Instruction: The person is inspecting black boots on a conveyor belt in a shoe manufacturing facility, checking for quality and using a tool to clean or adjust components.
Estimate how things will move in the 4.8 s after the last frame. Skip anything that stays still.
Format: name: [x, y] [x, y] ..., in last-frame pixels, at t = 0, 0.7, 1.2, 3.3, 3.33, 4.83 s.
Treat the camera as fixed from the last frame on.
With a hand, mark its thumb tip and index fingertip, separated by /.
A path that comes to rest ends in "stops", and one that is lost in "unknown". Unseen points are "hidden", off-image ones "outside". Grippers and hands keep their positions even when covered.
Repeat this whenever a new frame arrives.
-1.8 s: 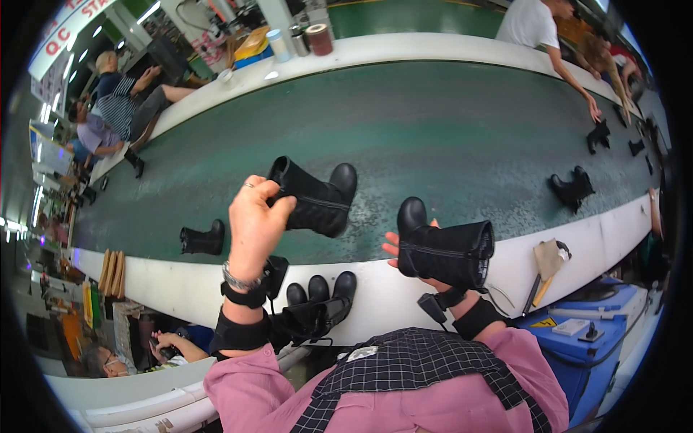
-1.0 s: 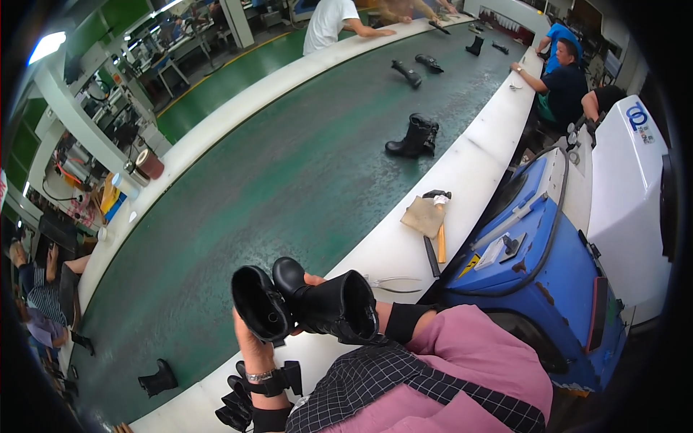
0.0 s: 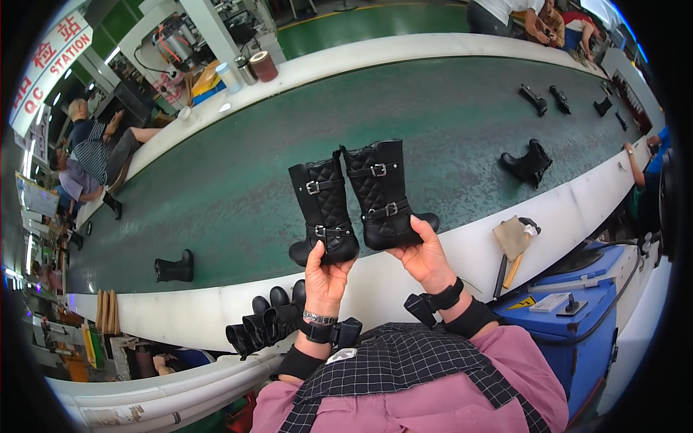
black buckled boot: [325, 210] hidden hidden [339, 240] [343, 243] [372, 256]
black buckled boot: [383, 197] [382, 205] [381, 203] [379, 238] [380, 245] [397, 261]
right hand: [414, 217]/[396, 215] [410, 225]/[392, 223] [410, 225]/[392, 224] [392, 227]/[370, 230] [391, 229]/[370, 232] [400, 236]/[374, 242]

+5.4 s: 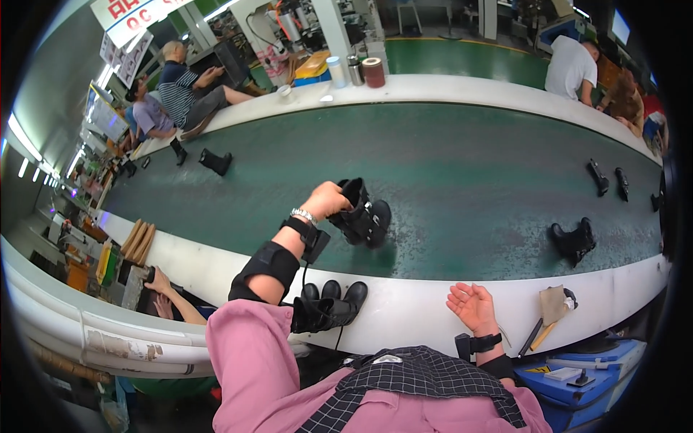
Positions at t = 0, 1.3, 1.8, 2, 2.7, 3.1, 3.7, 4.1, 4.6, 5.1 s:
black buckled boot: [351, 219] [256, 224] stops
black buckled boot: [368, 214] [273, 224] stops
black buckled boot: [570, 244] [570, 244] [570, 244] [570, 244] [561, 237] [527, 236] [434, 266] [392, 283] [434, 292] [429, 296]
left hand: [351, 208]/[344, 203] [271, 186]/[259, 184] [371, 258]/[374, 206] [400, 308]/[417, 260] [415, 292]/[420, 284] [431, 284]/[433, 280] [404, 267]/[410, 251] [360, 265]/[392, 259] [398, 286]/[415, 286] [350, 339]/[350, 354]
right hand: [474, 284]/[459, 286] [473, 283]/[463, 284] [549, 259]/[545, 258] [575, 249]/[579, 248] [568, 243]/[579, 239] [545, 245]/[543, 246] [475, 279]/[470, 265] [452, 311]/[443, 294] [416, 313]/[428, 277] [427, 302]/[422, 294]

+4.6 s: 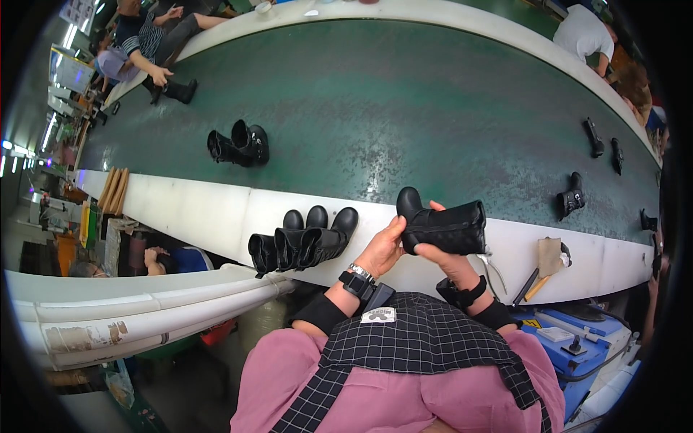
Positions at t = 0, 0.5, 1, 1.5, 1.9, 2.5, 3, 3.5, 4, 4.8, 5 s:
black buckled boot: [439, 225] [430, 229] [426, 229] [435, 224] [454, 219] [470, 213] [468, 212] [481, 214] [472, 219] [426, 230] [430, 231]
black buckled boot: [329, 238] [329, 238] [330, 242] [342, 232] [377, 214] [386, 212] [393, 210] [389, 210] [382, 214] [394, 232] [400, 231]
left hand: [399, 215]/[415, 215] [343, 274]/[343, 290] [344, 263]/[332, 255] [351, 247]/[353, 238] [381, 239]/[392, 227] unknown
right hand: [421, 249]/[433, 206] [429, 235]/[422, 225] [423, 235]/[416, 228] [438, 229]/[425, 222] [457, 234]/[442, 218] [467, 228]/[455, 212] [464, 228]/[452, 210] [477, 238]/[476, 200] [458, 240]/[470, 209] [439, 234]/[437, 222] [444, 219]/[435, 221]

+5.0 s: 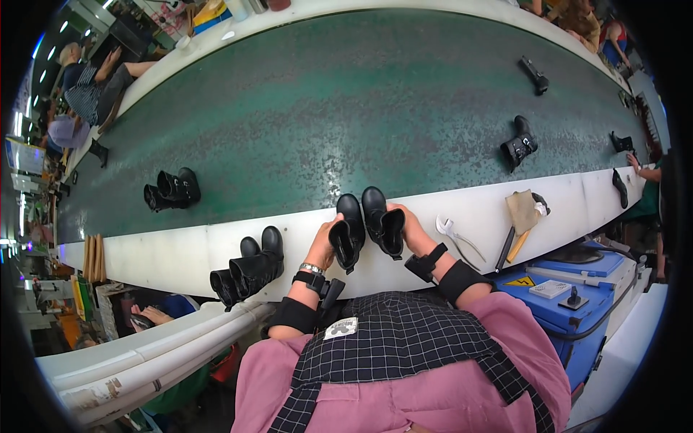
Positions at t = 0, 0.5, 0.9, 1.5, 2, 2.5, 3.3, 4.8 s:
black buckled boot: [382, 221] [374, 228] [384, 231] [383, 227] [385, 228] [392, 242] [380, 169] [386, 172]
black buckled boot: [346, 231] [349, 237] [359, 237] [356, 231] [353, 233] [342, 251] [316, 183] [331, 177]
left hand: [339, 213]/[350, 227] [350, 223]/[339, 202] [360, 222]/[345, 204] [357, 210]/[352, 198] [343, 202]/[346, 195] [326, 210]/[346, 210] [301, 211]/[319, 204] [317, 205]/[332, 200]
right hand: [392, 205]/[384, 208] [377, 229]/[382, 183] [382, 229]/[385, 191] [377, 216]/[381, 187] [380, 202]/[374, 192] [386, 201]/[370, 208] [412, 188]/[391, 183] [406, 193]/[391, 190]

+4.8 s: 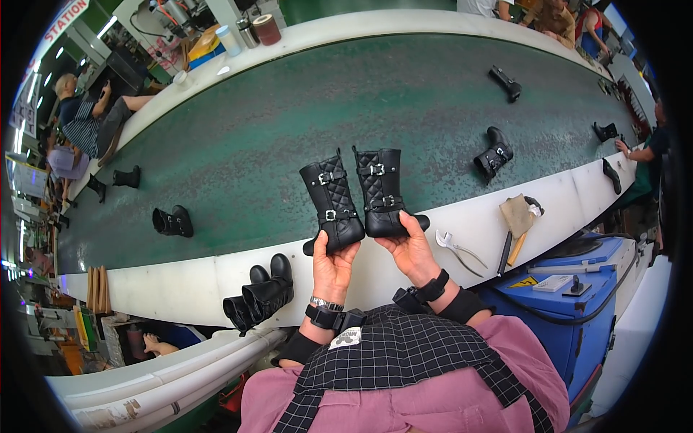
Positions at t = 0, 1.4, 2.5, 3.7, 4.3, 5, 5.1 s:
black buckled boot: [383, 195] [384, 196] [381, 192] [374, 234] [373, 262] stops
black buckled boot: [332, 204] hidden [333, 204] [351, 239] [344, 258] [351, 245] [349, 244]
right hand: [404, 212]/[389, 212] [403, 213]/[390, 213] [402, 213]/[387, 211] [382, 224]/[368, 228] [378, 252]/[370, 245] [385, 255]/[377, 245] [385, 254]/[378, 245]

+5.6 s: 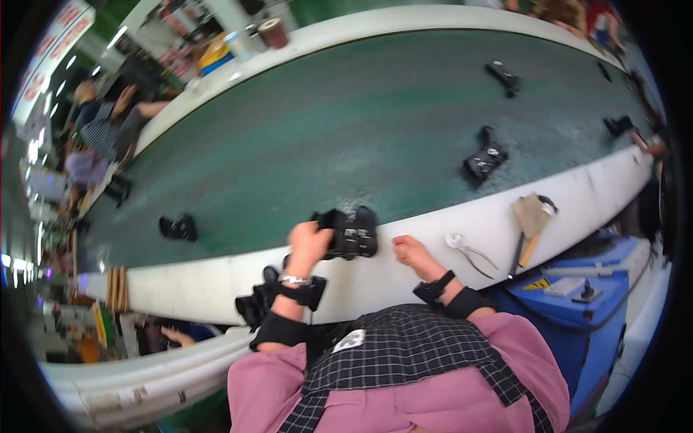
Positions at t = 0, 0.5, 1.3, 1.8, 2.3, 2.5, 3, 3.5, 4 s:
black buckled boot: [358, 232] [286, 199] stops
black buckled boot: [335, 234] [268, 201] [262, 209] stops
black buckled boot: [486, 157] [486, 157] [484, 149] [410, 181] [362, 234] [360, 237] [358, 248] [407, 261] [404, 246]
left hand: [328, 231]/[319, 235] [272, 203]/[262, 203] [329, 237]/[331, 237] [372, 197]/[369, 182] [345, 219]/[357, 194] [344, 221]/[357, 195] [339, 219]/[365, 206] [369, 246]/[368, 236] [259, 293]/[262, 285]
right hand: [393, 247]/[390, 242] [415, 230]/[413, 228] [473, 170]/[482, 161] [441, 212]/[427, 199] [402, 263]/[391, 245] [401, 268]/[389, 247] [405, 242]/[395, 222] [403, 220]/[380, 233] [408, 228]/[386, 240]

